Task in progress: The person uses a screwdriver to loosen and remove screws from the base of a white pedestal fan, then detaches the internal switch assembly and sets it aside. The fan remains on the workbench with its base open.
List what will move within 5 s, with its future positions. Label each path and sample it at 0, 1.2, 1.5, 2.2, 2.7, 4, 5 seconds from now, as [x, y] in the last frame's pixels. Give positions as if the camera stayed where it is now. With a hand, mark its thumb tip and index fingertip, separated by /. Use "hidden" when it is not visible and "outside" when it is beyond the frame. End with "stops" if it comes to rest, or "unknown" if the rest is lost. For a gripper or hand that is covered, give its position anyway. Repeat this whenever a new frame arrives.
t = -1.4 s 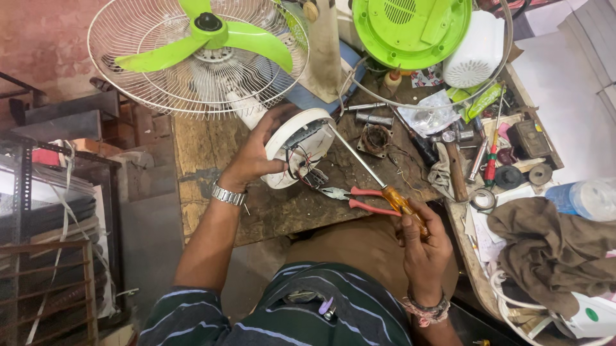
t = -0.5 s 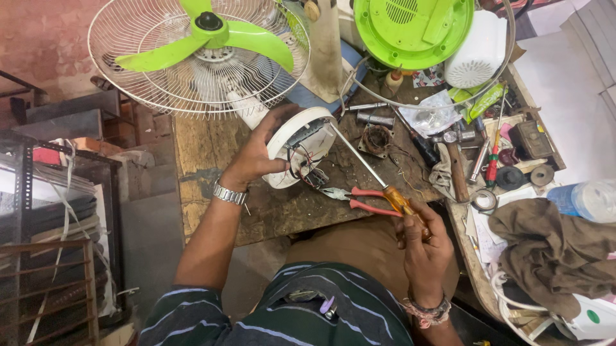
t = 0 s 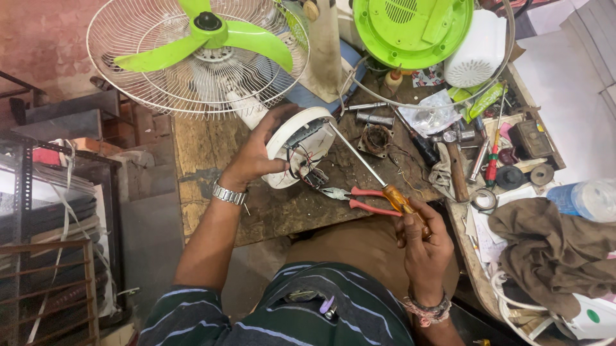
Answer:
white fan with green blades: [242, 104] [244, 102] [244, 102] [244, 103] [244, 99] [259, 117] [261, 116]
long screwdriver with amber handle: [382, 185] [382, 179] [382, 178] [380, 179] [373, 186] [370, 178] [370, 178]
left hand: [290, 167]/[294, 106] [291, 163]/[297, 111] [287, 162]/[295, 111] [290, 163]/[296, 111] [291, 156]/[294, 107] [302, 170]/[307, 121] [306, 169]/[310, 122]
right hand: [409, 216]/[411, 202] [414, 206]/[407, 194] [401, 211]/[417, 191] [398, 207]/[403, 194] [393, 199]/[398, 192] [327, 134]/[336, 113] [332, 132]/[342, 120]

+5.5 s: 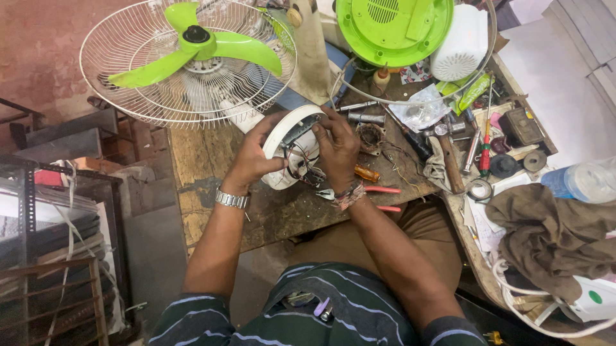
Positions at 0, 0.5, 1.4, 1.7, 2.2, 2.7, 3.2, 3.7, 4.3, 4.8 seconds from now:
white fan with green blades: [237, 112] [237, 115] [232, 108] [230, 107] [229, 106] [226, 103] [229, 105] [228, 101] [233, 99] [235, 103]
left hand: [288, 162]/[290, 114] [291, 165]/[292, 115] [288, 160]/[279, 98] [284, 157]/[275, 96] [286, 156]/[268, 93] [280, 143]/[260, 94] [286, 161]/[290, 100] [288, 151]/[284, 97] [302, 127]/[308, 94] [300, 132]/[309, 98]
right hand: [314, 125]/[320, 120] [317, 129]/[324, 112] [314, 126]/[321, 109] [312, 125]/[318, 113] [314, 124]/[320, 114] [312, 122]/[318, 109] [315, 126]/[321, 112] [309, 128]/[319, 112] [313, 124]/[324, 101] [352, 172]/[356, 153]

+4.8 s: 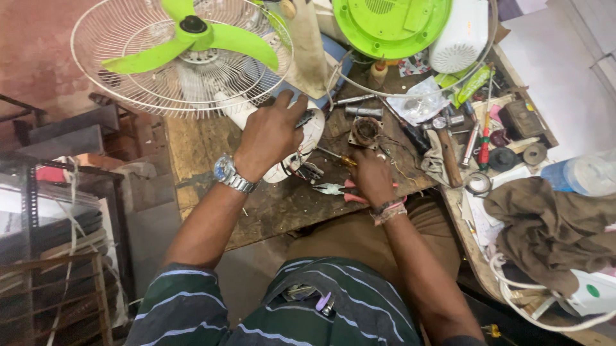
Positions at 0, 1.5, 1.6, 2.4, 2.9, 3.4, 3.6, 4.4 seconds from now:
white fan with green blades: [231, 105] [229, 117] [230, 117] [231, 106] [229, 106] [229, 107] [229, 107] [221, 107]
long screwdriver with amber handle: [346, 160] [357, 180] [357, 182] [366, 177] [366, 176] [366, 176] [366, 175] [339, 157]
left hand: [296, 132]/[304, 98] [290, 140]/[298, 113] [289, 140]/[299, 114] [294, 133]/[307, 108] [296, 139]/[308, 109] [296, 138]/[309, 100] [304, 137]/[305, 97] [306, 120]/[299, 113]
right hand: [349, 169]/[353, 150] [366, 199]/[372, 188] [366, 191]/[365, 188] [373, 191]/[380, 177] [373, 190]/[380, 178] [372, 188]/[376, 175] [380, 184]/[371, 185] [339, 167]/[340, 150]

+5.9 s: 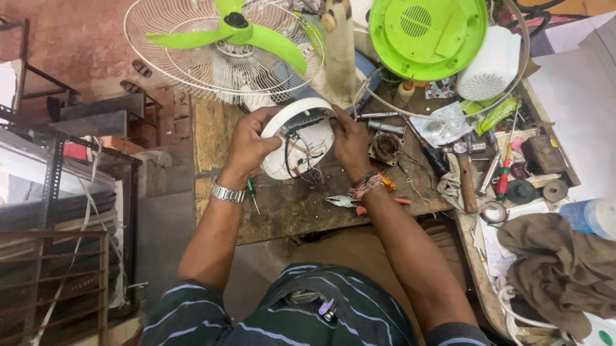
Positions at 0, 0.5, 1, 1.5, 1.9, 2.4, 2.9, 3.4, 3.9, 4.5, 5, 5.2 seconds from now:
long screwdriver with amber handle: [379, 176] [369, 165] [368, 160] [363, 169] [363, 169] [364, 169] [368, 159] [369, 166] [367, 170] [366, 174] [365, 181] [368, 182]
left hand: [284, 137]/[291, 110] [288, 138]/[292, 112] [282, 130]/[284, 100] [289, 122]/[292, 96] [294, 123]/[298, 95] [298, 120]/[299, 95] [298, 122]/[301, 97] [299, 123]/[301, 99] [300, 126]/[301, 98] [301, 129]/[304, 98] [303, 141]/[310, 104] [307, 139]/[309, 104]
right hand: [331, 120]/[333, 105] [358, 163]/[367, 139] [381, 177]/[383, 160] [393, 206]/[406, 190] [393, 204]/[405, 188] [397, 200]/[403, 182] [390, 199]/[415, 170] [404, 195]/[412, 172] [389, 204]/[404, 184] [385, 206]/[399, 189] [384, 213]/[396, 200] [384, 215]/[397, 202]

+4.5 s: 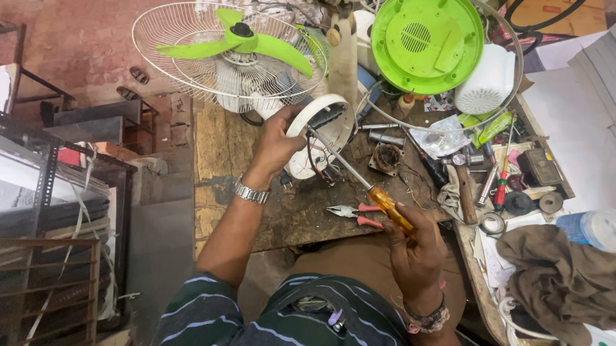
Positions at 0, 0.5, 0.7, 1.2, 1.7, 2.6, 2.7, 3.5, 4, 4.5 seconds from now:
white fan with green blades: [262, 101] [264, 106] [265, 107] [268, 112] [269, 115] stops
long screwdriver with amber handle: [369, 187] [368, 195] [370, 196] [395, 209] [385, 197] [368, 179] stops
left hand: [304, 140]/[308, 110] [306, 152]/[314, 116] [310, 150]/[313, 116] [315, 164]/[322, 129] [316, 171]/[320, 135] [304, 184]/[322, 137] [309, 181]/[316, 137] [310, 180]/[312, 140] [316, 180]/[310, 144] [316, 171]/[306, 148]
right hand: [387, 221]/[401, 205] [386, 227]/[398, 216] [385, 230]/[399, 217] [415, 240]/[422, 227] [390, 215]/[391, 205] [378, 204]/[373, 190] stops

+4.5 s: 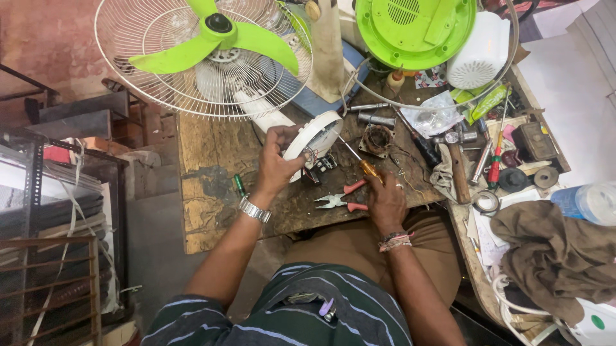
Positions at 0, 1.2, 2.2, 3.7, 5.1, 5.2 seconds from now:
long screwdriver with amber handle: [362, 161] [363, 160] [362, 161] [370, 202] [365, 210] [362, 212]
left hand: [307, 156]/[294, 132] [301, 174]/[310, 125] [304, 171]/[304, 123] [313, 154]/[305, 117] [314, 153]/[307, 127] [311, 155]/[308, 127]
right hand: [372, 184]/[366, 174] [372, 184]/[366, 171] [371, 185]/[366, 173] [399, 232]/[401, 223] [377, 234]/[386, 219] [372, 229]/[377, 219]

